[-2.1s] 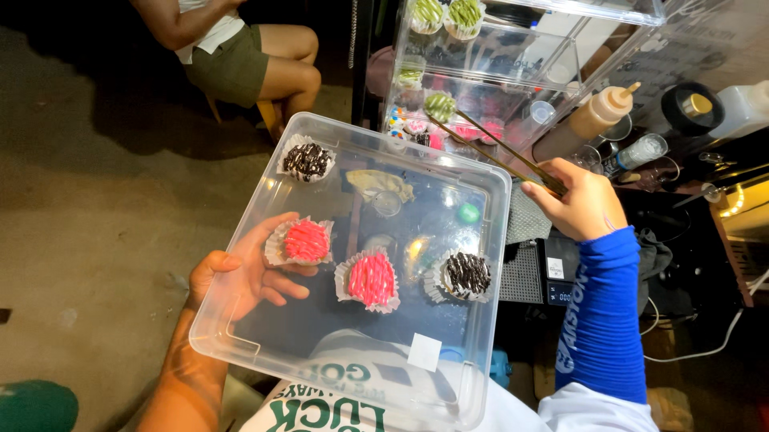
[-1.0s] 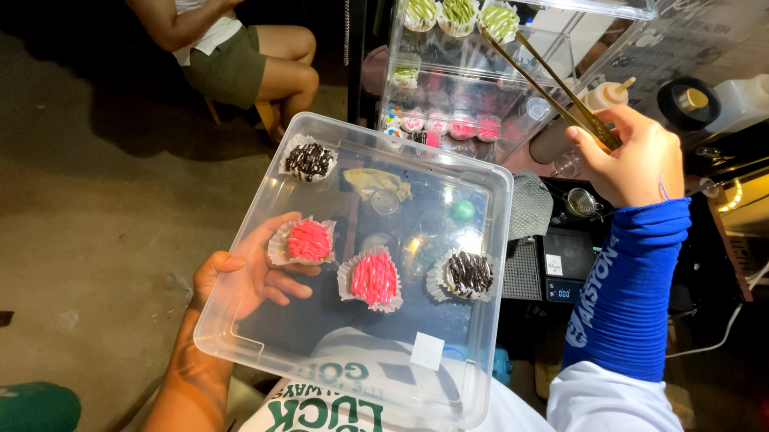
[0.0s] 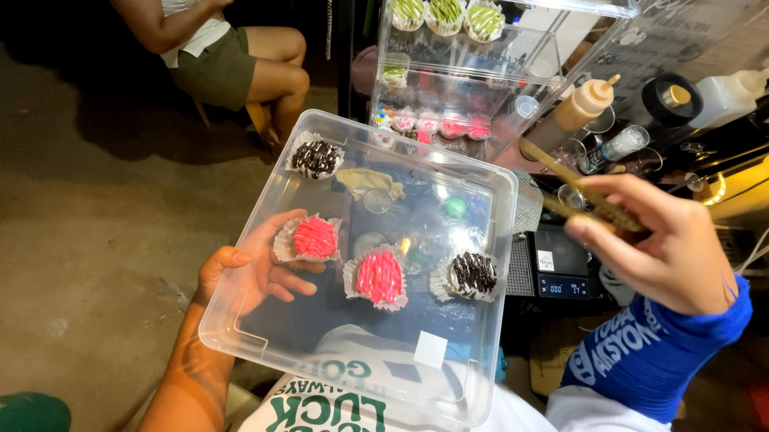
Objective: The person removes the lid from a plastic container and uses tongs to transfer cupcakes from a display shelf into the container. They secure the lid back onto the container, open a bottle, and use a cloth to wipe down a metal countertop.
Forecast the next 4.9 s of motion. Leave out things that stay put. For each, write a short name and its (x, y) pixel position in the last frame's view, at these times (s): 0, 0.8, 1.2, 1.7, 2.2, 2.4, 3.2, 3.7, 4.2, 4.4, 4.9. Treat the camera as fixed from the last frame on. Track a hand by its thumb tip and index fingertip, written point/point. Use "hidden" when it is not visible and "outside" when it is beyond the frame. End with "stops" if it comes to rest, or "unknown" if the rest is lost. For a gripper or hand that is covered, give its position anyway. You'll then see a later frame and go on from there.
clear square plastic container: (362, 266) (346, 273) (349, 272) (358, 271) (358, 272) (353, 271) (375, 243) (451, 280) (470, 281) (467, 281) (429, 269)
gold metal tongs: (583, 194) (465, 114) (482, 130) (566, 182) (532, 110) (524, 103) (579, 252) (511, 232) (513, 226) (512, 226) (541, 246)
green-iced cupcake: (394, 74) (394, 74) (426, 87) (495, 118) (452, 42) (447, 39) (448, 49) stops
chocolate cupcake with white drizzle: (316, 156) (295, 165) (301, 163) (317, 159) (318, 160) (308, 160) (300, 152) (406, 176) (452, 173) (448, 171) (445, 181)
chocolate cupcake with white drizzle: (472, 272) (457, 276) (459, 276) (468, 281) (470, 282) (464, 278) (474, 244) (546, 301) (566, 308) (563, 308) (526, 292)
pink-iced cupcake: (379, 276) (363, 283) (366, 283) (374, 282) (376, 283) (370, 281) (388, 263) (463, 302) (482, 304) (480, 304) (440, 293)
pink-iced cupcake: (314, 238) (295, 246) (299, 244) (311, 240) (312, 241) (305, 242) (315, 237) (401, 260) (422, 261) (419, 260) (375, 253)
left hand: (238, 261)/(303, 215) (216, 272)/(285, 223) (221, 266)/(289, 220) (234, 260)/(301, 217) (236, 261)/(303, 217) (230, 263)/(296, 219) (250, 272)/(298, 214) (344, 284)/(379, 227) (368, 281)/(400, 227) (365, 279)/(398, 228) (312, 278)/(354, 225)
right hand: (572, 228)/(580, 187) (485, 142)/(504, 132) (510, 162)/(521, 151) (603, 221)/(597, 203) (565, 154)/(575, 136) (550, 140)/(566, 122) (618, 318)/(621, 274) (553, 282)/(564, 235) (558, 272)/(568, 239) (560, 273)/(566, 246) (588, 299)/(595, 252)

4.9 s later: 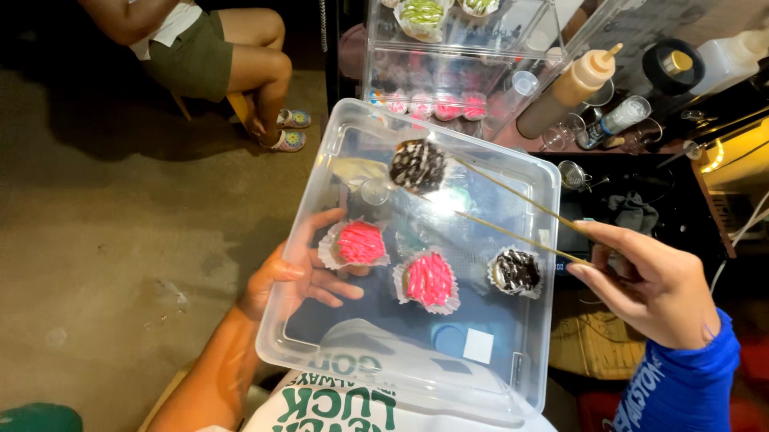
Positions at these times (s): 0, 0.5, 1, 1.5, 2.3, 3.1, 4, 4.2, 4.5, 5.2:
clear square plastic container: (416, 254) (358, 267) (353, 267) (422, 232) (442, 227) (419, 227) (380, 255) (377, 254) (375, 253) (370, 250)
gold metal tongs: (529, 223) (527, 148) (523, 146) (606, 305) (563, 307) (555, 247) (499, 134) (487, 124) (480, 126) (512, 159)
chocolate cupcake with white drizzle: (418, 166) (458, 93) (461, 75) stops
chocolate cupcake with white drizzle: (515, 271) (469, 272) (465, 270) (516, 215) (542, 203) (489, 146) (446, 84) (439, 72) (439, 71) (430, 70)
pink-iced cupcake: (429, 278) (373, 282) (369, 281) (445, 251) (472, 246) (431, 238) (394, 269) (391, 267) (388, 266) (382, 263)
pink-iced cupcake: (359, 242) (302, 245) (297, 246) (369, 243) (396, 248) (358, 219) (319, 237) (315, 237) (313, 237) (308, 236)
left hand: (295, 274)/(337, 214) (224, 278)/(289, 220) (220, 280)/(285, 221) (325, 295)/(338, 218) (364, 307)/(367, 225) (301, 247)/(337, 195) (246, 268)/(307, 213) (242, 270)/(302, 215) unknown
right hand: (578, 273)/(584, 225) (549, 190)/(565, 170) (542, 182)/(563, 166) (642, 386)/(663, 344) (575, 368)/(616, 353) (584, 313)/(604, 288) (526, 172)/(543, 158) (513, 163)/(530, 150) (498, 170)/(518, 158) (522, 194)/(545, 183)

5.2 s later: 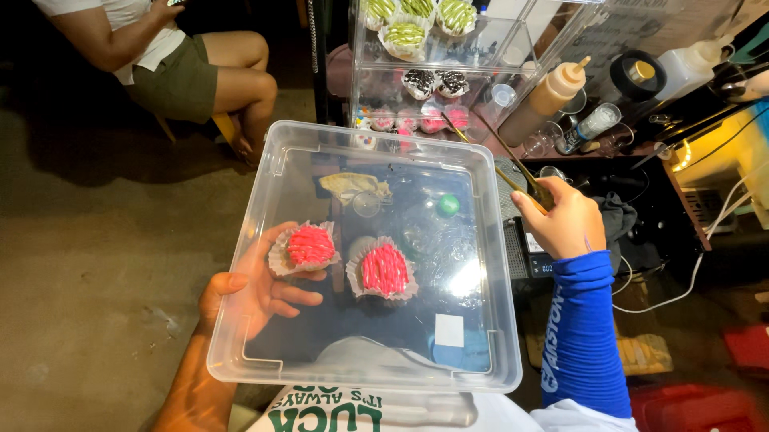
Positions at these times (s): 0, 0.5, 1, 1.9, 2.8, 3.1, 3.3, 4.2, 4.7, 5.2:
clear square plastic container: (370, 257) (373, 255) (370, 253) (364, 252) (381, 231) (382, 236) (381, 239) (351, 286) (351, 284) (359, 274)
gold metal tongs: (501, 162) (487, 134) (500, 133) (474, 122) (509, 293) (501, 289) (487, 285) (443, 107) (440, 108) (475, 140)
chocolate cupcake with white drizzle: (452, 83) (455, 83) (472, 82) stops
chocolate cupcake with white drizzle: (418, 82) (418, 82) (418, 82) (439, 76) stops
pink-iced cupcake: (383, 269) (387, 268) (385, 268) (377, 266) (392, 256) (394, 257) (388, 265) (390, 77) (377, 69) (377, 69)
pink-iced cupcake: (309, 246) (311, 244) (308, 244) (301, 245) (323, 226) (324, 228) (323, 232) (293, 266) (294, 265) (305, 250)
left hand: (242, 282)/(294, 225) (245, 281)/(296, 224) (241, 281)/(293, 224) (235, 283)/(288, 225) (259, 262)/(305, 202) (259, 262)/(309, 203) (258, 266)/(308, 207) (217, 302)/(284, 243) (215, 300)/(285, 241) (228, 278)/(297, 226)
right hand: (513, 195)/(534, 184) (501, 167)/(520, 159) (501, 167)/(526, 161) (484, 154)/(503, 146) (568, 340)/(561, 283) (540, 330)/(539, 283) (537, 326)/(534, 283) (471, 136)/(484, 123) (467, 143)/(481, 130) (493, 178)/(512, 163)

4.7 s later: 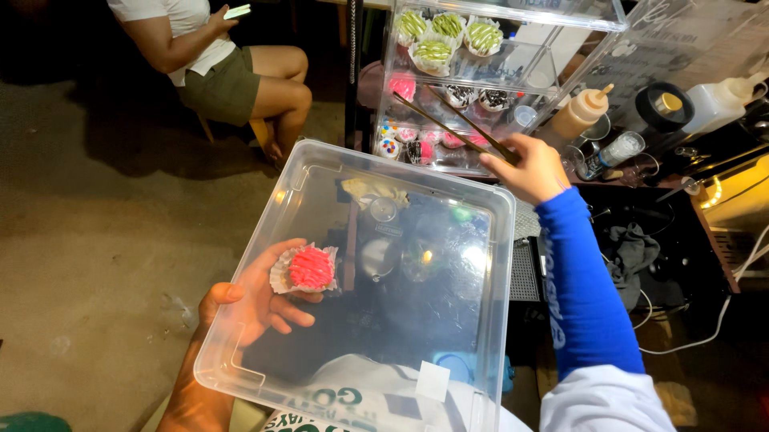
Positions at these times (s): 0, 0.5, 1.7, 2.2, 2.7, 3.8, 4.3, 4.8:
clear square plastic container: (363, 290) (371, 281) (385, 262) (389, 273) (380, 274) (390, 272) (409, 262) (424, 274)
gold metal tongs: (460, 126) (493, 158) (512, 142) (504, 146) (480, 140) (501, 166) (612, 333) (470, 282)
chocolate cupcake with white drizzle: (494, 100) (494, 100) (510, 99) (499, 100) stops
pink-iced cupcake: (310, 268) (321, 253) (331, 237) (333, 245) (327, 246) (335, 241) (353, 240) (368, 246)
left hand: (234, 294)/(303, 244) (248, 273)/(315, 230) (259, 259)/(324, 216) (258, 261)/(328, 221) (250, 264)/(321, 222) (260, 258)/(331, 219) (283, 263)/(343, 213) (302, 264)/(360, 218)
right hand: (485, 161)/(500, 149) (509, 196)/(529, 182) (498, 194)/(521, 187) (510, 225)/(531, 214) (494, 186)/(512, 174) (515, 225)/(528, 209) (631, 357)/(645, 312) (518, 328)/(514, 279)

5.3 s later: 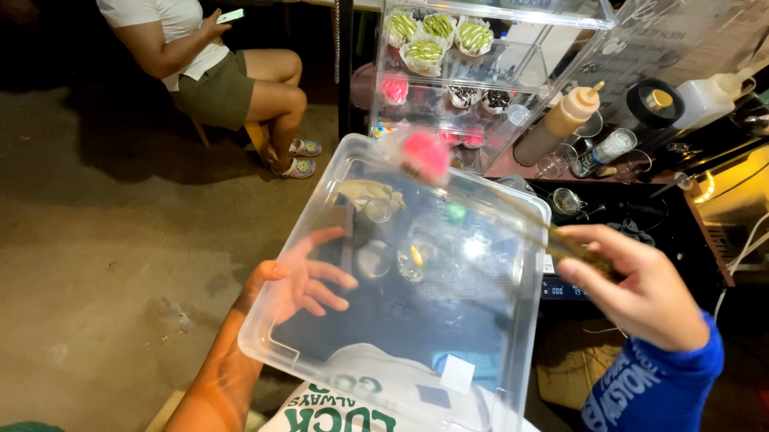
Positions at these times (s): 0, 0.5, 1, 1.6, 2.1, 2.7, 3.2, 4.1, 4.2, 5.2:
clear square plastic container: (401, 283) (355, 293) (350, 289) (369, 281) (364, 279) (365, 281) (372, 277) (395, 284) (400, 283) (458, 361)
gold metal tongs: (523, 226) (480, 155) (470, 138) (510, 141) (482, 113) (564, 119) (550, 122) (551, 309) (526, 333) hidden
green-iced cupcake: (424, 53) (424, 53) (424, 53) (424, 53) (434, 47) (530, 45) (493, 42) stops
pink-iced cupcake: (424, 156) (434, 116) (428, 95) stops
left hand: (278, 273)/(339, 233) (227, 286)/(296, 245) (217, 284)/(289, 241) (242, 270)/(309, 230) (239, 270)/(307, 229) (246, 265)/(313, 226) (246, 261)/(315, 223) (272, 286)/(335, 230) (279, 299)/(332, 232) outside/(380, 371)
right hand: (564, 269)/(557, 234) (507, 186)/(519, 172) (492, 175)/(508, 160) (532, 191)/(552, 166) (499, 157)/(522, 146) (570, 165)/(594, 156) (561, 169)/(587, 162) (512, 338)/(526, 339) (506, 335)/(522, 328) (544, 291)/(516, 284)

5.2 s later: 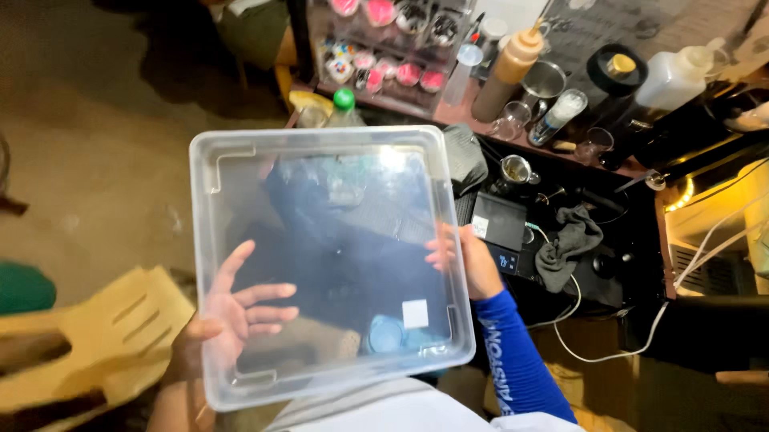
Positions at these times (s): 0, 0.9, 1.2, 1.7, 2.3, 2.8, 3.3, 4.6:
clear square plastic container: (330, 262) (535, 292) (571, 295) (486, 301) (509, 292) (432, 295) (287, 303) (285, 261)
clear acrylic panel: hidden outside outside outside outside outside (533, 218) (418, 105)
left hand: (220, 326)/(250, 246) (444, 297)/(466, 275) (490, 293)/(505, 276) (425, 307)/(436, 295) (442, 291)/(450, 274) (345, 290)/(366, 262) (185, 318)/(221, 283) (180, 271)/(215, 242)
right hand: (451, 230)/(435, 225) outside outside outside outside outside/(765, 340) (620, 280)/(593, 275) (620, 212)/(602, 207)

